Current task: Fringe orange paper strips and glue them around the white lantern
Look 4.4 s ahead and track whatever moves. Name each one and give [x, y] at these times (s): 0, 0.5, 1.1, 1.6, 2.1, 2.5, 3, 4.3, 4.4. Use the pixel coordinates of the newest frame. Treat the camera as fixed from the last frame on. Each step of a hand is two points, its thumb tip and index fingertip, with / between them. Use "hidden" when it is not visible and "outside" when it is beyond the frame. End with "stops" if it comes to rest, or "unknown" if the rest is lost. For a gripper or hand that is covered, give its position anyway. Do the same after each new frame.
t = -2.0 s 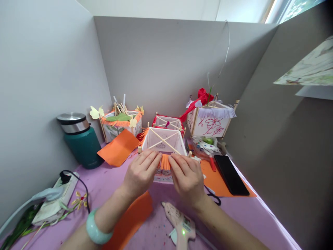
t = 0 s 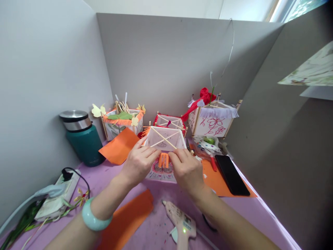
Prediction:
fringed orange paper strip: [163, 160] [161, 161] [160, 159] [168, 162] [178, 161] [168, 162] stops
left hand: [156, 154]/[163, 154] [148, 151]/[154, 150] [148, 154]/[157, 153] [151, 161]/[161, 156] [175, 158]/[178, 152] [163, 174]/[173, 161] [142, 189]/[153, 182] outside outside/[184, 245]
right hand: [171, 156]/[170, 156] [175, 156]/[170, 152] [170, 158]/[165, 152] [179, 186]/[170, 173] [184, 175]/[179, 170] [191, 184]/[184, 174] [167, 187]/[156, 174] outside/[187, 249] outside/[188, 248]

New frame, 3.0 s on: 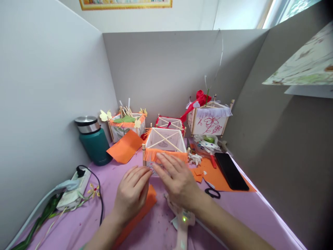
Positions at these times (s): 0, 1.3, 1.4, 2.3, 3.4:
pink hot glue gun: [182, 215] [182, 212] [182, 213] hidden [179, 151]
left hand: [145, 181]/[155, 174] [185, 247]/[184, 237] [184, 244]/[183, 231] [187, 229]/[187, 221] [153, 149]/[156, 150]
right hand: [166, 178]/[156, 167] [193, 242]/[186, 235] [194, 243]/[188, 234] unknown

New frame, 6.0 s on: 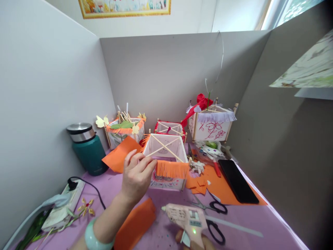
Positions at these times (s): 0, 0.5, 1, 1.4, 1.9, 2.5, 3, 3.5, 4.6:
fringed orange paper strip: [167, 169] [166, 169] [167, 169] [160, 169] [160, 169] [158, 168] [170, 170] [173, 168] [166, 169]
left hand: [152, 164]/[159, 163] [151, 165]/[156, 162] [152, 165]/[156, 162] [155, 163]/[158, 161] [149, 168]/[154, 160] [149, 163]/[155, 160] [164, 164]/[166, 161] [166, 167]/[171, 160] [145, 171]/[146, 173]

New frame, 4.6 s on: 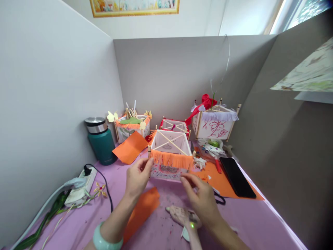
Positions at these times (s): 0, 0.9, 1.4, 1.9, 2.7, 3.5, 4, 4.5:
white paper lantern with orange fringe: [171, 156] [171, 155] [171, 156] [173, 157] [163, 156] [163, 153] [154, 149] [153, 149]
fringed orange paper strip: [172, 160] [171, 159] [170, 160] [185, 159] [188, 152] [186, 146] [174, 142] [173, 141]
left hand: [153, 160]/[153, 163] [158, 160]/[157, 165] [155, 159]/[155, 165] [158, 176]/[160, 172] [141, 162]/[141, 160] [144, 164]/[144, 166] [139, 162]/[139, 164] [139, 162]/[139, 164]
right hand: [182, 179]/[179, 177] [184, 164]/[181, 170] [193, 164]/[191, 172] [189, 169]/[190, 173] [175, 185]/[178, 183] [181, 176]/[181, 177] [174, 179]/[170, 172] [174, 179]/[170, 170]

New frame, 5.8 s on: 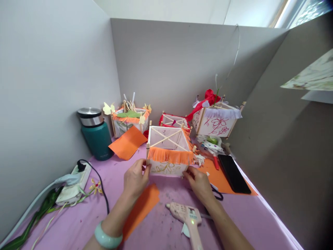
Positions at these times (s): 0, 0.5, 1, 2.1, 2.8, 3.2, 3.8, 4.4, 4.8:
pink hot glue gun: [188, 215] [188, 215] [188, 215] [186, 218] [133, 177] [125, 180] stops
plain orange paper strip: [142, 207] [142, 207] [142, 207] [140, 208] outside [94, 239] [159, 198] [166, 191] [172, 190]
left hand: [148, 165]/[148, 166] [144, 162]/[144, 161] [144, 164]/[144, 165] [143, 205]/[140, 209] [92, 232]/[98, 217] [108, 221]/[105, 219] [162, 207]/[170, 202] [174, 195]/[171, 202] [181, 190]/[176, 196]
right hand: [186, 172]/[183, 171] [182, 172]/[179, 170] [190, 173]/[190, 175] [195, 239]/[195, 216] [131, 194]/[137, 182] [162, 200]/[161, 200] [182, 169]/[178, 153] [183, 176]/[177, 158] [189, 178]/[185, 164]

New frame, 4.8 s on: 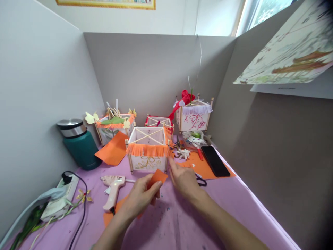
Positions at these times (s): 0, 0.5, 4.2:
plain orange paper strip: [155, 183] [146, 199] [140, 197]
black-handled scissors: [200, 181] [194, 188] [179, 190]
left hand: [162, 181]/[159, 188] [160, 181]/[156, 186] [146, 178]/[141, 179]
right hand: [173, 171]/[169, 159] [199, 196]/[196, 190] [174, 194]/[170, 185]

